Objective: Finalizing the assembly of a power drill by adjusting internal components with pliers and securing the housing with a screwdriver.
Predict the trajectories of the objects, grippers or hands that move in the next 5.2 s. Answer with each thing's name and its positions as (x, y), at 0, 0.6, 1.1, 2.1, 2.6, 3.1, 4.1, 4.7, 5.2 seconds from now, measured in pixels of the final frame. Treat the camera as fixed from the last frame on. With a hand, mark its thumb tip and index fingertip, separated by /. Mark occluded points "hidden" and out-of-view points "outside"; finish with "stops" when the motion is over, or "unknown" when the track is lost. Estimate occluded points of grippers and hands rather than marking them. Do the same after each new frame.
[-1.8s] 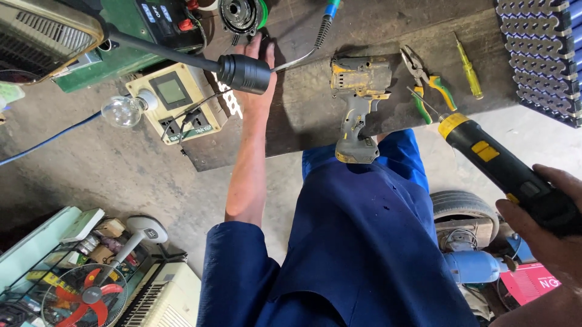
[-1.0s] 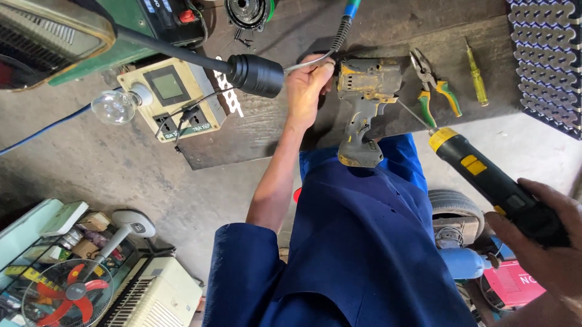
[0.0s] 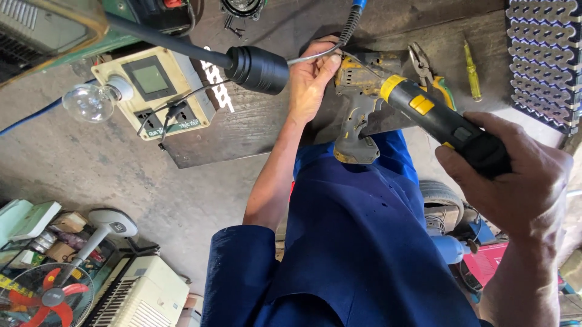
black and yellow electric screwdriver: (438, 121) (436, 114) (440, 113) (428, 111) (362, 75) (361, 74) (377, 78) (412, 137) (432, 153)
worn grey and yellow power drill: (363, 98) (364, 97) (367, 97) (362, 97) (349, 106) (358, 106) (363, 103) stops
left hand: (337, 59)/(340, 47) (341, 52)/(343, 52) (340, 51)/(343, 50) (338, 54)/(343, 52) (338, 55)/(343, 51) (365, 79)/(343, 43) (367, 81)/(343, 46) (354, 99)/(335, 88) (273, 75)/(273, 68)
right hand: (444, 147)/(471, 118) (440, 142)/(473, 111) (444, 142)/(475, 110) (435, 138)/(462, 104) (388, 114)/(420, 118) (373, 118)/(430, 85) (382, 104)/(434, 65) (420, 168)/(433, 124) (442, 181)/(458, 149)

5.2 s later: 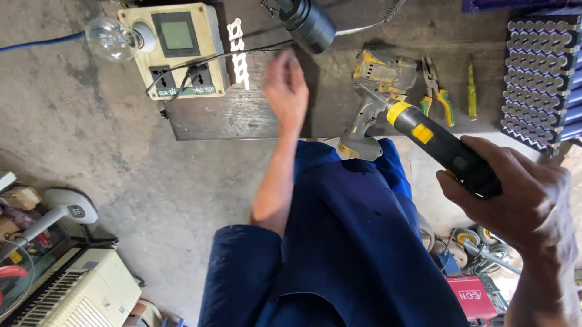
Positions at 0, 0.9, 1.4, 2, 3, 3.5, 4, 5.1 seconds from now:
black and yellow electric screwdriver: (438, 145) (448, 174) (446, 174) (445, 176) (445, 173) (447, 160) (427, 144) (381, 112)
left hand: (295, 60)/(295, 54) (317, 71)/(312, 66) (347, 99)/(349, 92) (350, 91)/(350, 90) (355, 87)/(349, 89) (350, 94)/(350, 89) (356, 94)/(356, 90) (370, 115)/(372, 96)
right hand: (444, 173)/(464, 142) (449, 203)/(476, 178) (446, 203)/(472, 177) (446, 204)/(474, 180) (444, 204)/(472, 176) (448, 186)/(471, 161) (431, 170)/(448, 144) (382, 154)/(428, 125)

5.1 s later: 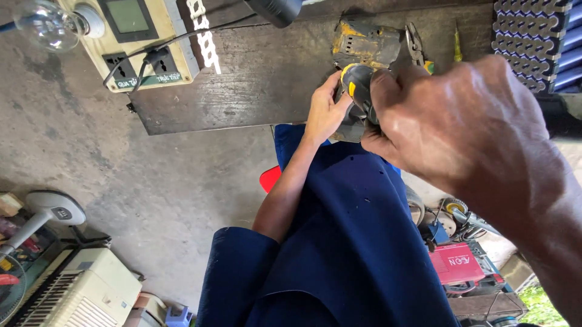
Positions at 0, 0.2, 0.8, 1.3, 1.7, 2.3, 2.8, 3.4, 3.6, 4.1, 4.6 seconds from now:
black and yellow electric screwdriver: (362, 87) (357, 88) (358, 86) (357, 85) (365, 86) (477, 133) (453, 172) (438, 172) (432, 171) (432, 170) (427, 168)
left hand: (353, 90)/(354, 70) (354, 89)/(356, 69) (353, 92)/(358, 76) (352, 92)/(356, 74) (356, 87)/(358, 71) (339, 61)/(335, 46) outside (315, 69)/(320, 62) (324, 83)/(327, 76) (335, 86)/(336, 80) (338, 83)/(340, 81)
right hand: (365, 133)/(413, 98) (362, 129)/(408, 103) (369, 129)/(402, 92) (365, 139)/(400, 95) (380, 138)/(409, 77) (477, 175)/(507, 128) (453, 199)/(480, 177) (438, 199)/(463, 177) (432, 198)/(456, 177) (432, 195)/(455, 175) (427, 196)/(451, 172)

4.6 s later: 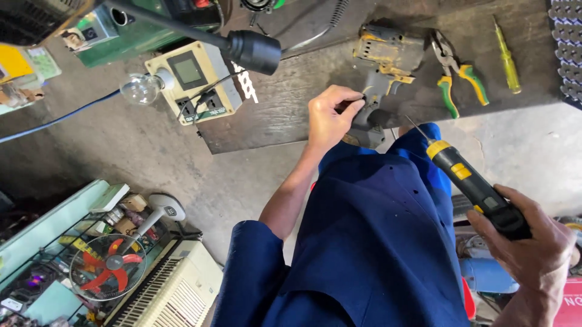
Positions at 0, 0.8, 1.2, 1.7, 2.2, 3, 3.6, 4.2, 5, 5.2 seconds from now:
black and yellow electric screwdriver: (472, 183) (464, 190) (466, 187) (470, 185) (477, 177) (489, 172) (475, 161) (450, 136) stops
left hand: (361, 101)/(362, 98) (243, 41)/(249, 30) (278, 42)/(272, 18) (311, 67)/(308, 63) (367, 80)/(366, 74) (377, 73)/(371, 72) (378, 73)/(371, 73) (377, 78)/(374, 73) stops
right hand: (472, 216)/(503, 189) (465, 219)/(493, 191) (467, 218)/(497, 194) (472, 216)/(501, 192) (480, 209)/(508, 182) (491, 208)/(523, 179) (477, 197)/(515, 163) (453, 170)/(481, 135) (455, 168)/(484, 136) (456, 167)/(484, 135)

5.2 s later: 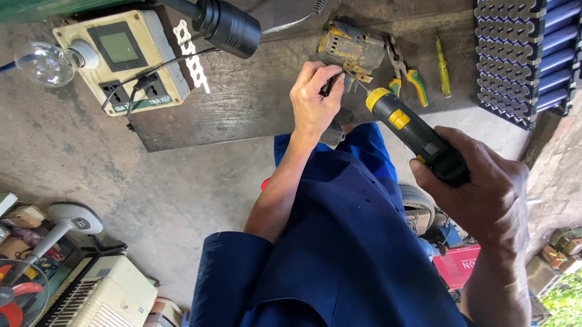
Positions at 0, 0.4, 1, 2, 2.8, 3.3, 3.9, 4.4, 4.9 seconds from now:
black and yellow electric screwdriver: (413, 133) (408, 128) (359, 89) (371, 93) (383, 106) (415, 126) (444, 159) (445, 159) (464, 181)
worn grey and yellow power drill: (347, 73) (347, 73) (341, 70) (337, 79) (339, 75) (343, 70) (344, 67) (344, 67) (339, 86)
left hand: (339, 75)/(340, 72) (339, 77)/(340, 73) (325, 109)/(325, 89) (319, 106)/(323, 85) (323, 106)/(325, 84) (335, 79)/(328, 71) (323, 76)/(321, 73) (341, 102)/(316, 79) (339, 115)/(326, 88)
right hand: (417, 161)/(441, 133) (410, 160)/(432, 123) (360, 138)/(401, 97) (387, 130)/(419, 114) (392, 134)/(408, 96) (426, 155)/(446, 123) (445, 188)/(476, 158) (450, 192)/(479, 159) (474, 228)/(503, 180)

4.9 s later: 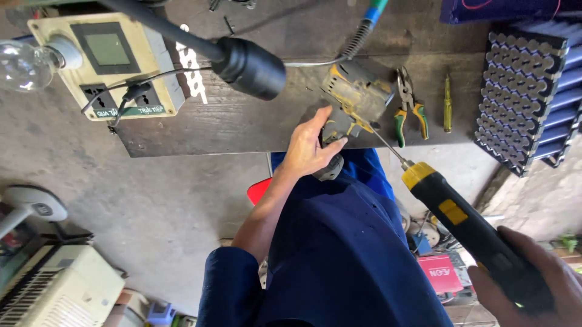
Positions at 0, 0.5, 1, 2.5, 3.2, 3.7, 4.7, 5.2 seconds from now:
black and yellow electric screwdriver: (466, 225) (456, 223) (439, 215) (402, 168) (412, 174) (428, 168) (383, 154) (437, 194)
worn grey and yellow power drill: (349, 114) (359, 123) (359, 126) (363, 120) (359, 123) (358, 125) (371, 122) (375, 142)
left hand: (343, 139)/(332, 109) (352, 150)/(350, 119) (354, 152)/(351, 119) (360, 134)/(350, 123) (355, 112)/(353, 105) (355, 111)/(353, 106) (359, 116)/(357, 105) (302, 111)/(303, 104)
right hand: (471, 275)/(503, 230) (462, 270)/(497, 228) (443, 251)/(476, 218) (397, 211)/(441, 180) (419, 211)/(435, 176) (439, 201)/(456, 170) (401, 179)/(425, 180) (438, 233)/(460, 192)

